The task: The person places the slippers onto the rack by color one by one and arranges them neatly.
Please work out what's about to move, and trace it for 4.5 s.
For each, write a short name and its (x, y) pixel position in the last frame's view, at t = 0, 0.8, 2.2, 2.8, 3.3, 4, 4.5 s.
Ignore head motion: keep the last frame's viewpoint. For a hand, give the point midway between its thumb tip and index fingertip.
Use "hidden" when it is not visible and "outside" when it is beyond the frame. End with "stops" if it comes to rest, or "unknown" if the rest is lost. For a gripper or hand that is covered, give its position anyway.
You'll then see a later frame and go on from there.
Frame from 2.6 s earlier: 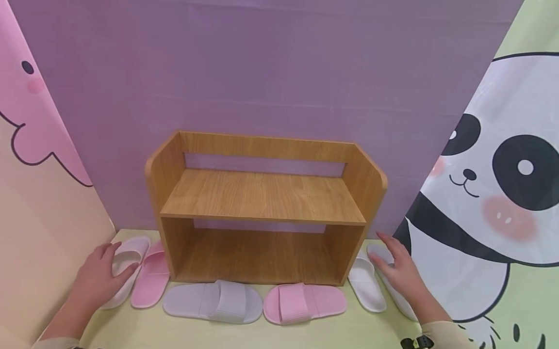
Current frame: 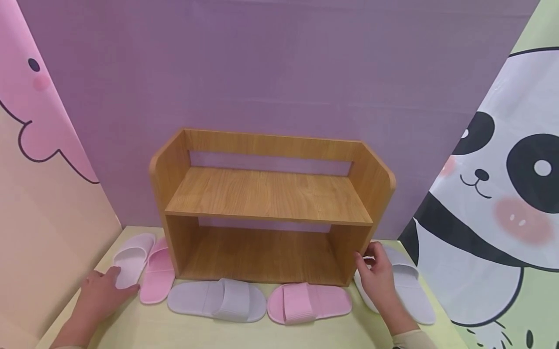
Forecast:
white slipper: (129, 264) (129, 253) (126, 210) (121, 196) (117, 185) (127, 169) (163, 169)
left hand: (145, 273) (144, 258) (141, 227) (137, 218) (135, 209) (145, 196) (176, 193)

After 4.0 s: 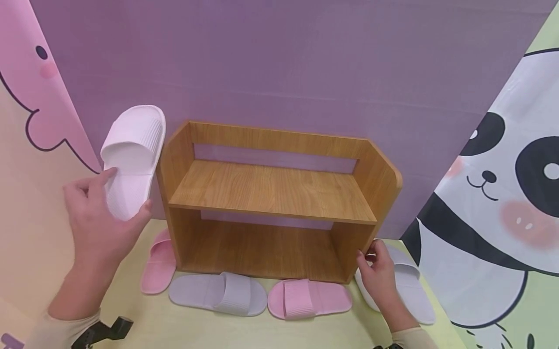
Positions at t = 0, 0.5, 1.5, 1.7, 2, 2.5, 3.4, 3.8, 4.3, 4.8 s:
white slipper: (132, 161) (167, 162) (203, 170) (207, 174) (209, 177) (211, 180) (209, 181) stops
left hand: (148, 189) (180, 186) (212, 188) (215, 191) (217, 192) (219, 194) (218, 197) (217, 198) (199, 208) (187, 217)

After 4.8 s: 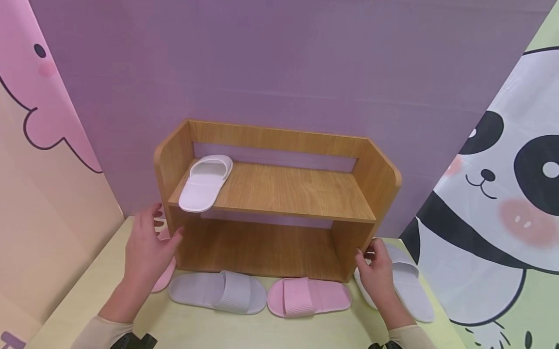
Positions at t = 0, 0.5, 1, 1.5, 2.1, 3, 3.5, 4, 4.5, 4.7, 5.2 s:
white slipper: (364, 279) (364, 279) (364, 279) (364, 279) (364, 279) (364, 279) (364, 279) (370, 276) (373, 267) (377, 258) (392, 239)
left hand: (187, 216) (190, 225) (191, 230) stops
right hand: (367, 245) (368, 245) (367, 245) (367, 248) (371, 254) (375, 269) (372, 279) (372, 280) (376, 271) (379, 265) (393, 251)

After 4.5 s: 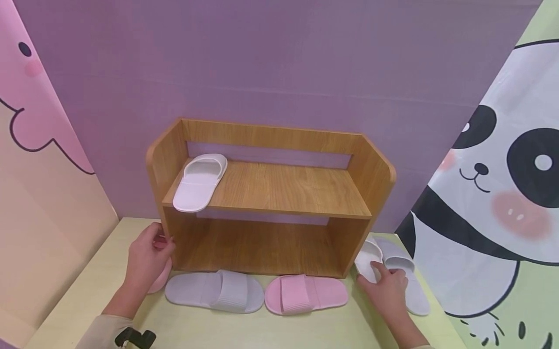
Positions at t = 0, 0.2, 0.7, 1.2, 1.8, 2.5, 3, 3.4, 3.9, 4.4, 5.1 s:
white slipper: (369, 263) (374, 254) (388, 235) (404, 217) (417, 201) (392, 190) (335, 186) (300, 182) (278, 179) (261, 179) (248, 180)
right hand: (373, 267) (375, 261) (389, 247) (403, 233) (413, 221) (389, 216) (341, 211) (311, 205) (291, 199) (274, 195) (258, 192)

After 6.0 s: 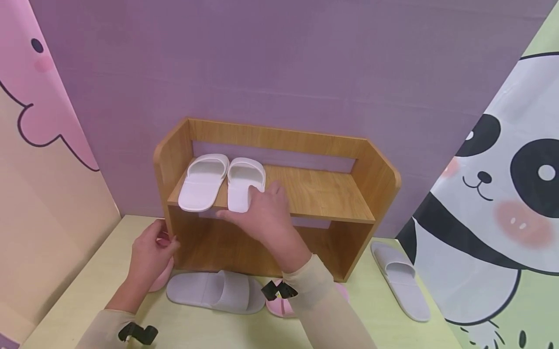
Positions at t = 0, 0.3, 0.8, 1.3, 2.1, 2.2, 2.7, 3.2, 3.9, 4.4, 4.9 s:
right hand: (248, 206) (246, 205) (245, 206) (247, 207) (285, 222) (295, 230) (334, 265) (372, 274) (403, 281) (409, 288) (409, 291)

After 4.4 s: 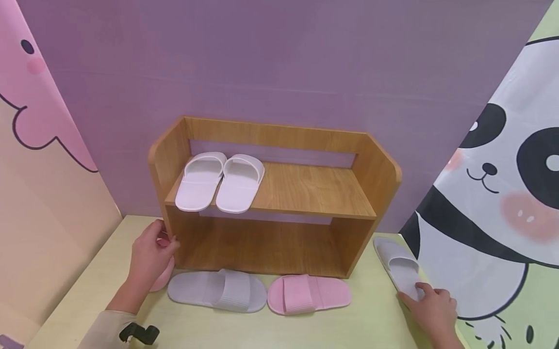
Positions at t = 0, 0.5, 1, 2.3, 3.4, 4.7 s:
gray slipper: (404, 274) (403, 273) (403, 273) (410, 243) (432, 197) (357, 185)
right hand: (413, 284) (413, 287) (414, 287) (417, 262) (437, 230) (373, 217)

